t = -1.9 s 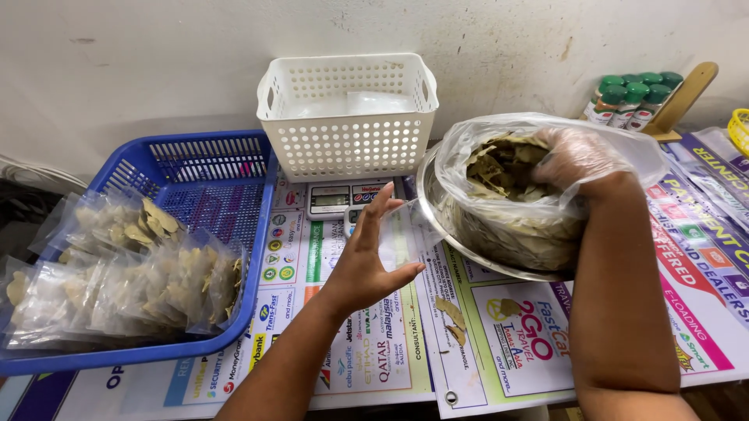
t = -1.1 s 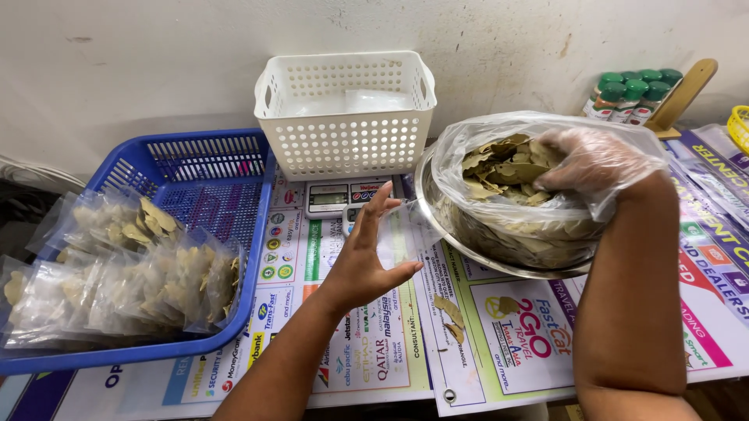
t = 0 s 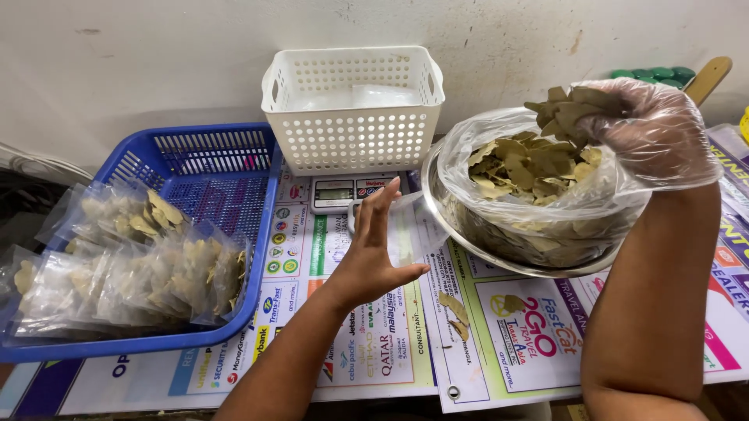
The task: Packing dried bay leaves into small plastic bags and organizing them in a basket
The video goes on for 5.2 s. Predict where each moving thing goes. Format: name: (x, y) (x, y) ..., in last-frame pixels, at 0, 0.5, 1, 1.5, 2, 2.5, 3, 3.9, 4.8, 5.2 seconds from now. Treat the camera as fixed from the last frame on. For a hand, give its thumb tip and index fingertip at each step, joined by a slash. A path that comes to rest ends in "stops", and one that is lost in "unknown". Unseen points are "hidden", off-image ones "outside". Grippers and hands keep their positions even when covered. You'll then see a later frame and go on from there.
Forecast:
small clear plastic bag: (414, 227) (412, 224) (398, 215) (394, 209) (403, 212) (403, 217) (394, 207) (393, 223) (413, 211) (399, 219)
bunch of dried bay leaves: (569, 115) (469, 185) (439, 199) (438, 198) (443, 194) (402, 231) (393, 207) (390, 224) (411, 211) (399, 219)
left hand: (426, 271)/(399, 184) (424, 265)/(394, 182) (417, 252)/(380, 177) (412, 246)/(375, 175) (407, 244)/(385, 179) (416, 258)/(383, 179) (361, 241)/(409, 184) (388, 220)/(407, 196) (381, 214)/(401, 185) (393, 220)/(404, 199)
right hand: (581, 130)/(575, 94) (488, 192)/(467, 170) (451, 202)/(433, 178) (456, 203)/(439, 181) (464, 195)/(442, 172) (434, 185)/(423, 167) (444, 189)/(446, 192) (417, 240)/(416, 239) (434, 182)/(434, 174) (398, 192)/(397, 190)

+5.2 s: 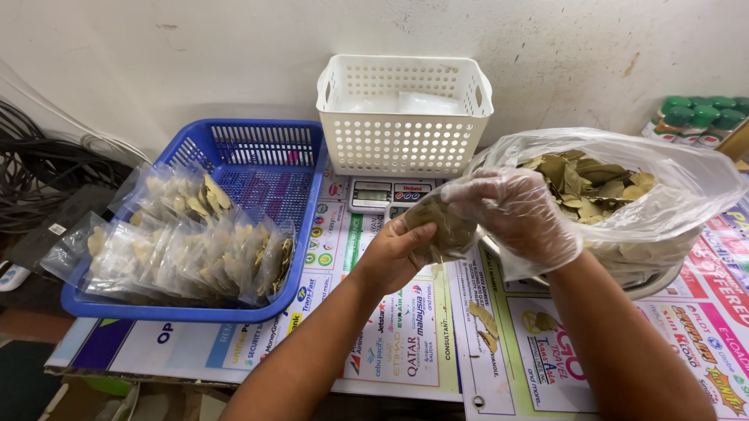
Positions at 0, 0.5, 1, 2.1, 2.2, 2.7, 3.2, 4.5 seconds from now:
small clear plastic bag: (442, 225) (438, 223) (431, 213) (444, 220) (446, 221) (453, 226) (452, 221) (437, 211)
bunch of dried bay leaves: hidden hidden hidden (574, 144) (539, 170) (481, 205) (480, 192) (454, 180)
left hand: (434, 225)/(447, 206) (427, 218)/(439, 206) (423, 219)/(432, 191) (434, 231)/(449, 205) (433, 231)/(443, 211) (445, 231)/(453, 209) (443, 229)/(451, 206) (418, 214)/(428, 190)
right hand: (446, 198)/(445, 196) (455, 242)/(451, 237) (599, 148)/(594, 146) (582, 160)/(582, 148) (557, 186)/(548, 167) (486, 226)/(483, 217) (489, 203)/(484, 180) (472, 220)/(471, 207)

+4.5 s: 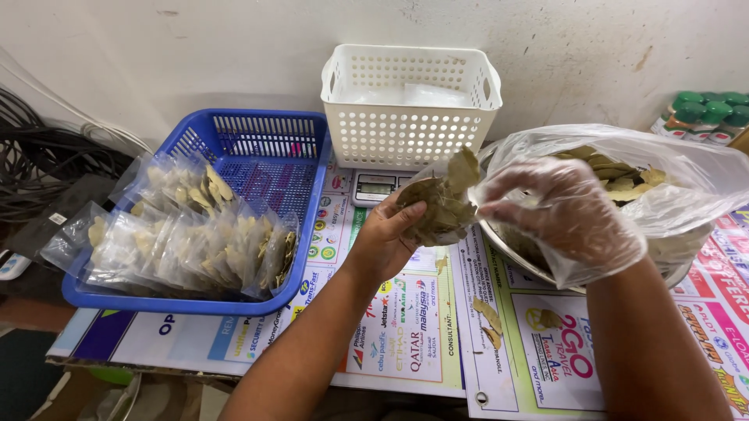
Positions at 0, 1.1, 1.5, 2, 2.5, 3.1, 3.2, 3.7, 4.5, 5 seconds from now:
small clear plastic bag: (442, 206) (456, 220) (443, 212) (426, 200) (445, 231) (240, 119) (227, 136) (217, 192) (218, 198) (216, 189)
left hand: (423, 208)/(433, 184) (437, 224)/(452, 194) (425, 206)/(438, 182) (404, 195)/(421, 172) (453, 237)/(445, 146) (205, 115)/(219, 101) (198, 124)/(209, 113) (201, 171)/(208, 162) (216, 197)/(204, 173) (231, 182)/(225, 142)
right hand: (479, 216)/(479, 202) (476, 205)/(479, 201) (493, 204)/(474, 198) (484, 222)/(502, 114) (472, 221)/(471, 206) (592, 168)/(572, 132) (597, 175)/(568, 142) (570, 187)/(562, 156) (675, 170)/(660, 139) (736, 167)/(702, 134)

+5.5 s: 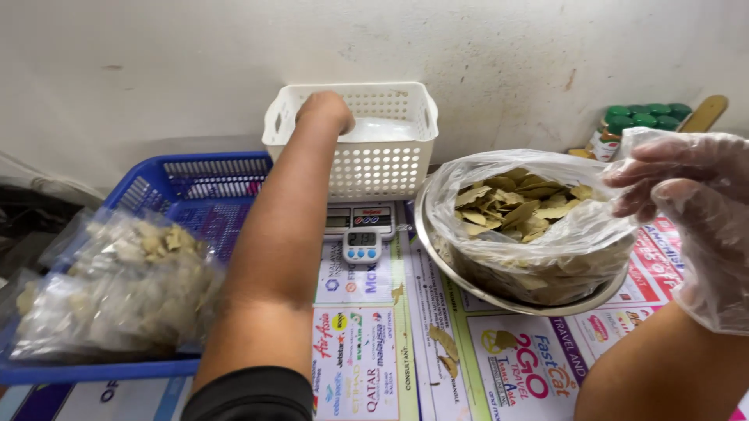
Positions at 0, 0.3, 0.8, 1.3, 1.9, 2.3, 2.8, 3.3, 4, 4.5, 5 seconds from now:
small clear plastic bag: hidden hidden (341, 89) (414, 220) (406, 244) (391, 234) (386, 235) (403, 244) (397, 241) (399, 250) (411, 239)
left hand: (337, 124)/(334, 122) (340, 137)/(337, 131) (333, 90)/(332, 103) (396, 223)/(400, 217) (391, 236)/(399, 232) (379, 232)/(378, 225) (378, 231)/(375, 223) (384, 236)/(384, 232) (399, 248)/(394, 211) (409, 272)/(390, 203) (415, 276)/(387, 207)
right hand: (670, 183)/(645, 152) (665, 173)/(641, 147) (635, 181)/(611, 154) (467, 217)/(453, 201) (414, 250)/(425, 252) (414, 251)/(420, 245) (409, 243)/(400, 219) (427, 246)/(424, 223) (402, 258)/(396, 269) (405, 248)/(379, 223) (523, 191)/(510, 180)

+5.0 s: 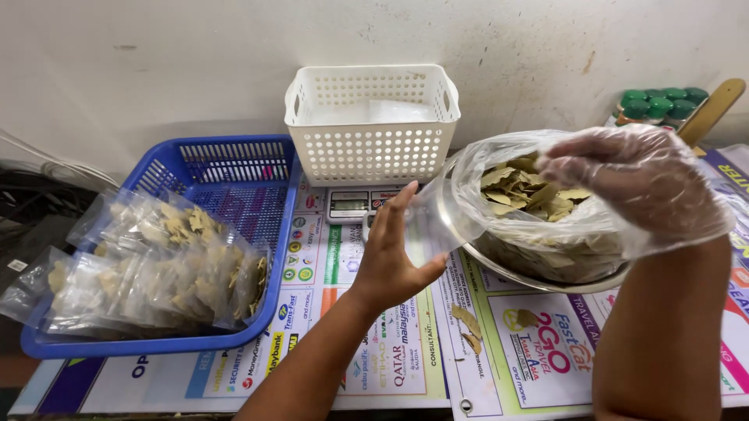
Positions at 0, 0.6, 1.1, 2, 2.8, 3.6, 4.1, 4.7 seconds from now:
small clear plastic bag: (439, 220) (439, 222) (444, 228) (451, 233) (448, 242) (458, 243) (435, 225) (440, 229)
bunch of dried bay leaves: hidden hidden (575, 134) (485, 183) (466, 225) (453, 255) (439, 235) (441, 240)
left hand: (442, 257)/(415, 187) (442, 254)/(414, 192) (450, 266)/(420, 191) (458, 272)/(426, 195) (451, 273)/(426, 198) (465, 290)/(436, 201) (443, 261)/(419, 193) (452, 270)/(418, 192)
right hand: (559, 169)/(544, 158) (528, 191)/(512, 180) (572, 133)/(564, 129) (467, 184)/(467, 173) (465, 217)/(465, 206) (463, 196)/(455, 181) (507, 234)/(480, 182) (549, 161)/(531, 160)

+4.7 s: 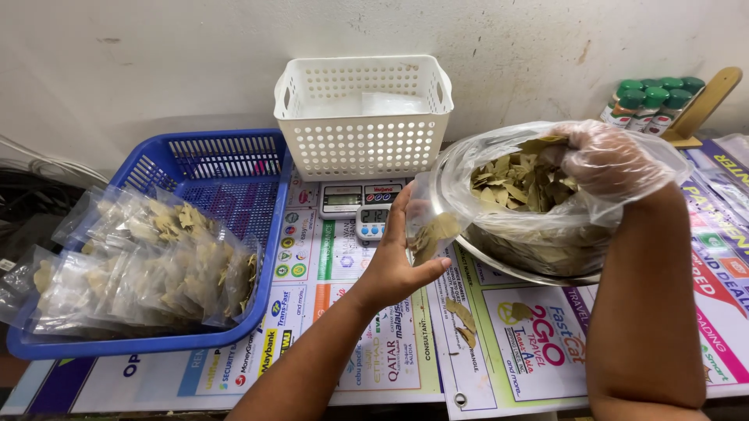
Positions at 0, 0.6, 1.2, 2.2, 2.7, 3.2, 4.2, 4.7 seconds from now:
small clear plastic bag: (434, 222) (436, 230) (428, 222) (436, 226) (436, 229) (435, 229) (440, 241) (446, 240)
bunch of dried bay leaves: (435, 233) (428, 250) hidden hidden hidden hidden hidden hidden
bunch of dried bay leaves: (545, 147) (441, 218) (432, 228) hidden hidden hidden hidden hidden
bunch of dried bay leaves: hidden hidden hidden (475, 175) (452, 197) (444, 217) (440, 234) (448, 231)
left hand: (447, 263)/(412, 185) (448, 269)/(419, 190) (449, 260)/(409, 186) (449, 267)/(410, 186) (444, 265)/(416, 188) (440, 262)/(409, 185) (416, 268)/(450, 219) (430, 259)/(458, 236)
right hand: (545, 152)/(527, 151) (458, 211)/(444, 190) (515, 215)/(501, 195) (476, 168)/(474, 160) (451, 192)/(448, 192) (449, 195)/(445, 200) (490, 237)/(455, 200) (475, 196)/(480, 200)

